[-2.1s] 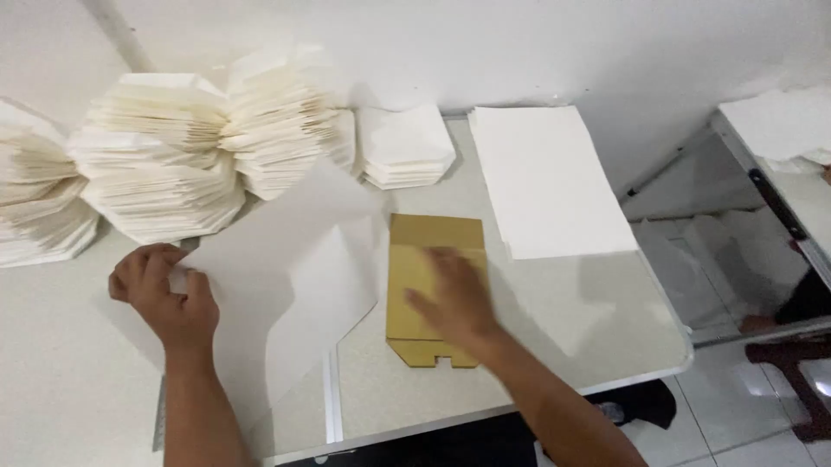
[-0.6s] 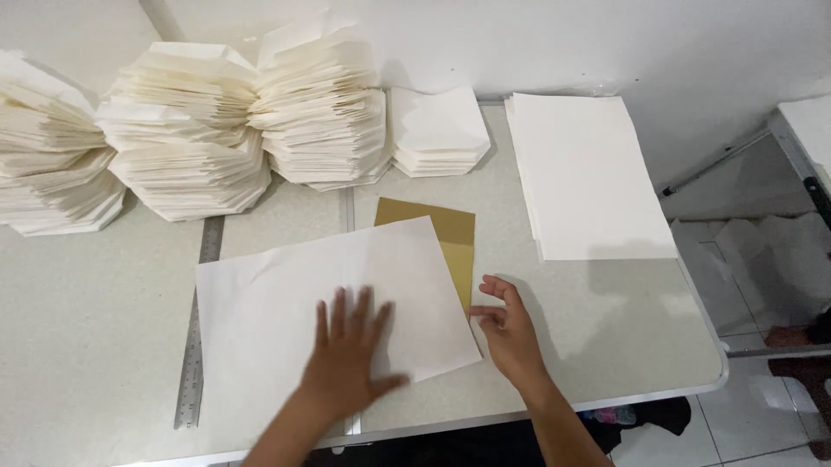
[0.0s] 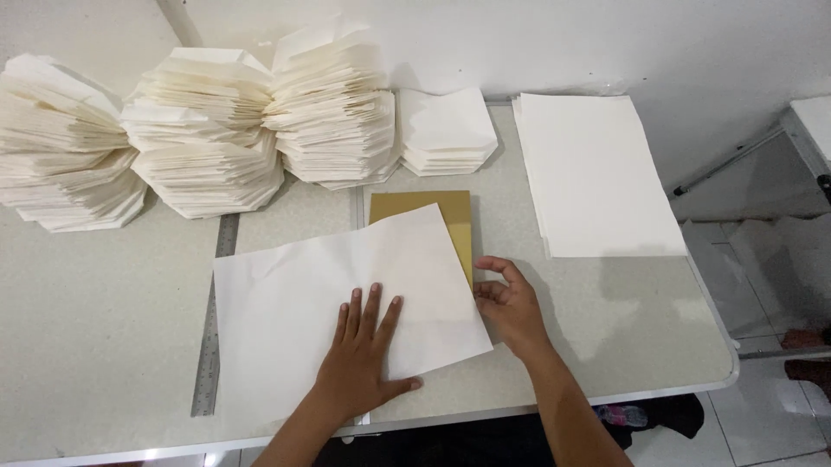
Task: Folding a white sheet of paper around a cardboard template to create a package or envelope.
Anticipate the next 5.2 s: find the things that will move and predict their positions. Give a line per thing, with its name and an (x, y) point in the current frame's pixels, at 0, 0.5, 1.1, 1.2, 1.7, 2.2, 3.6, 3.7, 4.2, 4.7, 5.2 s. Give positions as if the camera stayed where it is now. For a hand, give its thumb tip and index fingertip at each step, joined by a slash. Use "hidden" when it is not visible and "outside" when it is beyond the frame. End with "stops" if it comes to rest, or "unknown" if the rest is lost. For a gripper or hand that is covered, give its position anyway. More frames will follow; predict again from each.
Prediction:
white paper sheet: (340, 301) (358, 292) (383, 320) (386, 323) (423, 305) (427, 301) (428, 313) (428, 313) (427, 313) (426, 315) (414, 301)
yellow-brown hinged cardboard template: (454, 237) (454, 236) (423, 202) (418, 199) (415, 199) (432, 203) (432, 251) (432, 251) (433, 250) (432, 251) (420, 233)
left hand: (422, 382)/(398, 298) (363, 372)/(379, 310) (380, 419)/(418, 390) (415, 412)/(434, 385) (431, 372)/(448, 342) (436, 364)/(447, 336) (437, 359)/(448, 329) (435, 359)/(447, 329) (435, 357)/(447, 330) (432, 363)/(445, 333) (432, 363)/(444, 333)
right hand: (473, 299)/(475, 263) (492, 271)/(476, 253) (467, 201)/(466, 209) (465, 200)/(465, 207) (465, 198)/(467, 211) (487, 208)/(482, 217) (497, 237)/(479, 238) (496, 238)/(479, 240) (446, 326)/(437, 274) (445, 310)/(420, 280) (425, 277)/(408, 274)

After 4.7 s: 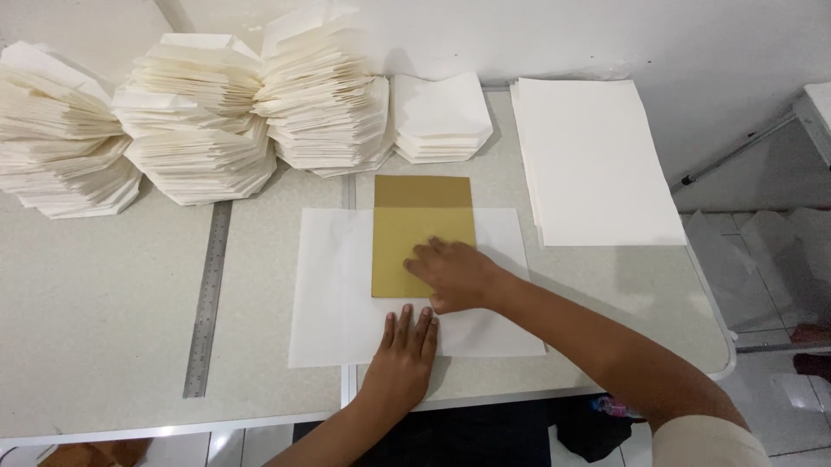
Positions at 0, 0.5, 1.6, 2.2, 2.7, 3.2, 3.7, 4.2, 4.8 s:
white paper sheet: (415, 302) (404, 288) (420, 293) (380, 310) (366, 301) stops
yellow-brown hinged cardboard template: (423, 239) (410, 220) (435, 117) (442, 232) (431, 256) (428, 259) (431, 257) stops
left hand: (421, 350)/(434, 320) (421, 350)/(434, 320) (426, 367)/(440, 336) (429, 369)/(444, 337) (428, 374)/(450, 337) (426, 372)/(452, 337) (422, 375)/(458, 336) (424, 376)/(463, 335) (427, 377)/(465, 337)
right hand: (435, 298)/(410, 267) (414, 264)/(396, 261) (557, 78)/(540, 47) (483, 170)/(457, 168) (476, 209)/(451, 205) (458, 212)/(441, 214) (472, 210)/(469, 191) (486, 207)/(495, 226) (484, 211)/(490, 228)

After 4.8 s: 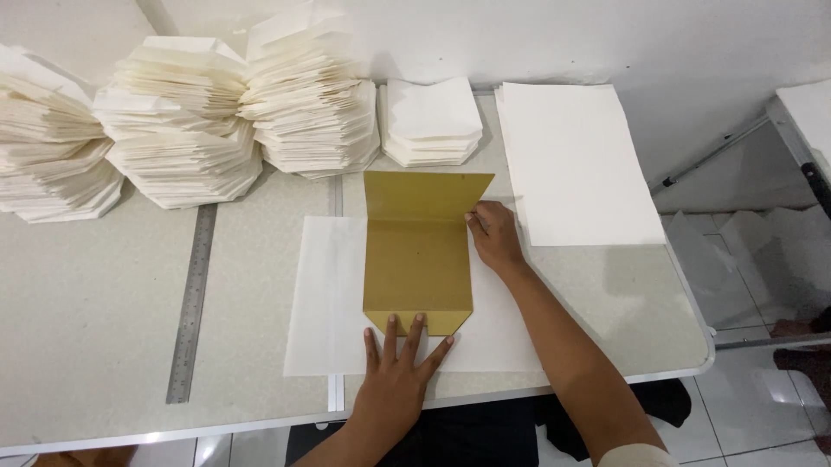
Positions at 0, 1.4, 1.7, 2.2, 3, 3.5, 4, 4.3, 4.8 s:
white paper sheet: (351, 298) (356, 316) (353, 312) (353, 309) (358, 323) (357, 305) (372, 297) (367, 296) (400, 294)
yellow-brown hinged cardboard template: (418, 252) (415, 250) (414, 247) (415, 245) (416, 255) (416, 255) (417, 254) (418, 244) (424, 224)
left hand: (415, 377)/(451, 336) (367, 241)/(360, 218) (366, 237)/(360, 215) (360, 239)/(352, 224) (356, 263)/(307, 228) (372, 273)/(347, 240) (365, 288)/(374, 231) (354, 254)/(356, 225) (404, 253)/(371, 216)
right hand: (470, 211)/(476, 228) (462, 208)/(463, 216) (464, 208)/(467, 216) (463, 210)/(468, 216) (462, 219)/(461, 219) (460, 217)/(462, 221) (460, 218)/(461, 221) (457, 211)/(467, 221) (455, 214)/(463, 209)

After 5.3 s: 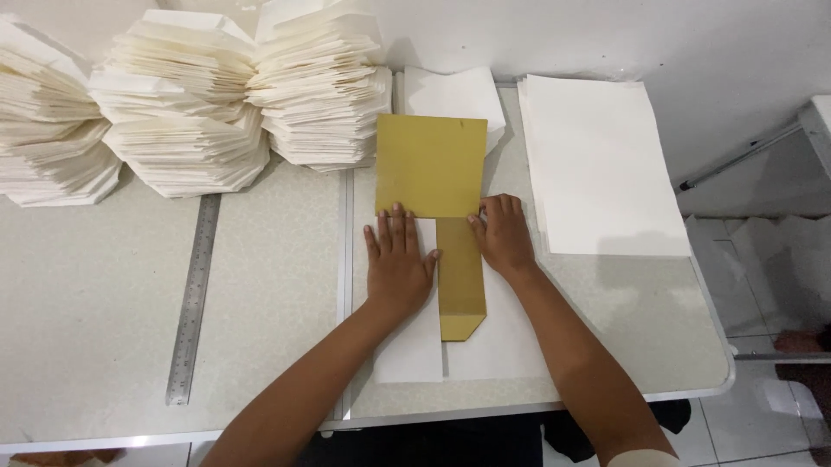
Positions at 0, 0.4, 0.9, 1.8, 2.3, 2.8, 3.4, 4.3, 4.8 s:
left hand: (436, 249)/(410, 216) (433, 244)/(411, 214) (429, 244)/(411, 216) (412, 246)/(407, 215) (417, 254)/(407, 221) (420, 312)/(410, 272) (427, 315)/(417, 271) (431, 294)/(419, 254) (431, 294)/(419, 254)
right hand: (472, 216)/(481, 211) (475, 226)/(483, 219) (432, 323)/(437, 298) (438, 279)/(440, 256) (441, 278)/(441, 261) (442, 280)/(439, 266) (435, 284)/(433, 270) (497, 290)/(536, 254) (487, 294)/(536, 259)

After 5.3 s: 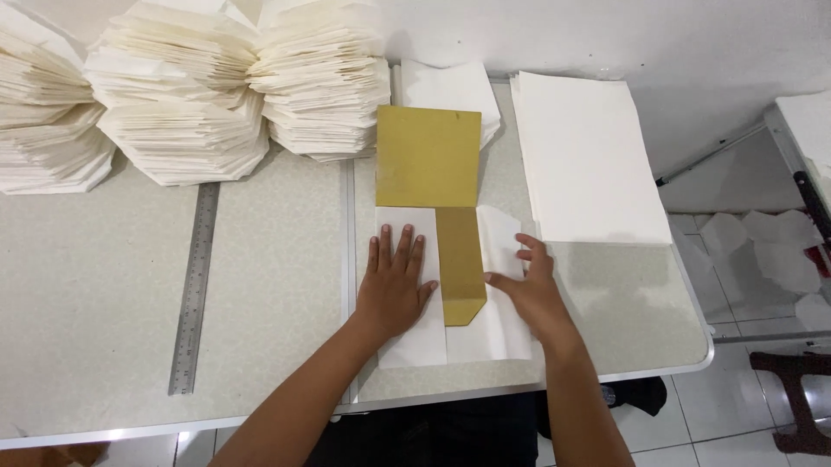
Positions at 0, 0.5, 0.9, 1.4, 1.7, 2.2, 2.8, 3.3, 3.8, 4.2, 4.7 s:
left hand: (435, 279)/(422, 242) (435, 280)/(422, 241) (435, 279)/(421, 242) (426, 272)/(419, 240) (424, 272)/(420, 241) (440, 283)/(436, 240) (455, 302)/(433, 243) (454, 303)/(431, 242) (457, 319)/(432, 243) (457, 321)/(432, 241) (441, 269)/(408, 214)
right hand: (485, 276)/(521, 240) (507, 235)/(523, 195) (437, 247)/(430, 203) (425, 256)/(412, 220) (432, 276)/(419, 243) (457, 349)/(438, 309) (477, 260)/(499, 252) (465, 233)/(492, 224) (476, 370)/(489, 270) (435, 252)/(431, 222) (432, 257)/(428, 225)

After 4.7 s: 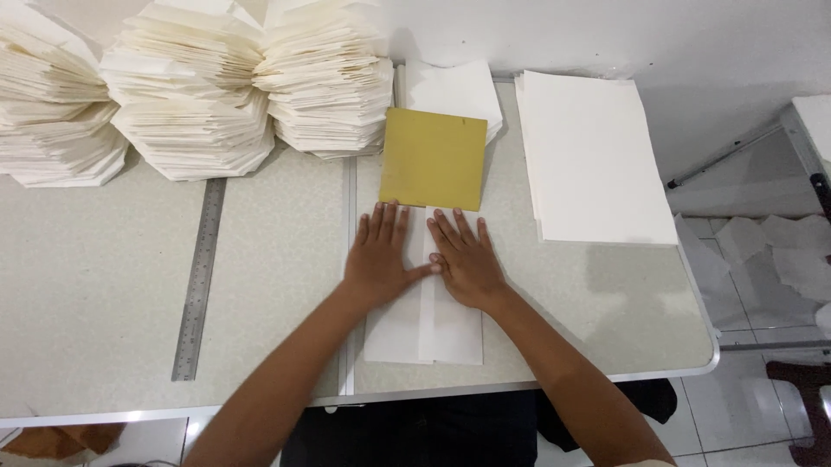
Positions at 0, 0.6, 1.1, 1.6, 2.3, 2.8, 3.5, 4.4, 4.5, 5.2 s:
white paper sheet: (426, 284) (424, 283) (426, 289) (430, 281) (431, 281) (432, 282) (424, 306) (433, 307) stops
yellow-brown hinged cardboard template: (432, 179) (432, 179) (432, 179) (432, 179) (430, 176) (441, 179) (432, 229) stops
left hand: (439, 266)/(408, 211) (384, 362)/(385, 256) (442, 276)/(415, 222) (429, 240)/(416, 211) (421, 240)/(428, 213) (421, 238)/(422, 211) (381, 255)/(378, 208) (411, 230)/(401, 203) (411, 230)/(401, 196) (410, 229)/(399, 195)
right hand: (431, 254)/(428, 222) (431, 253)/(430, 222) (432, 254)/(429, 223) (440, 226)/(424, 213) (443, 209)/(483, 153) (466, 196)/(472, 179) (472, 228)/(470, 221) (479, 286)/(466, 264) (463, 345)/(449, 331) (415, 369)/(426, 333)

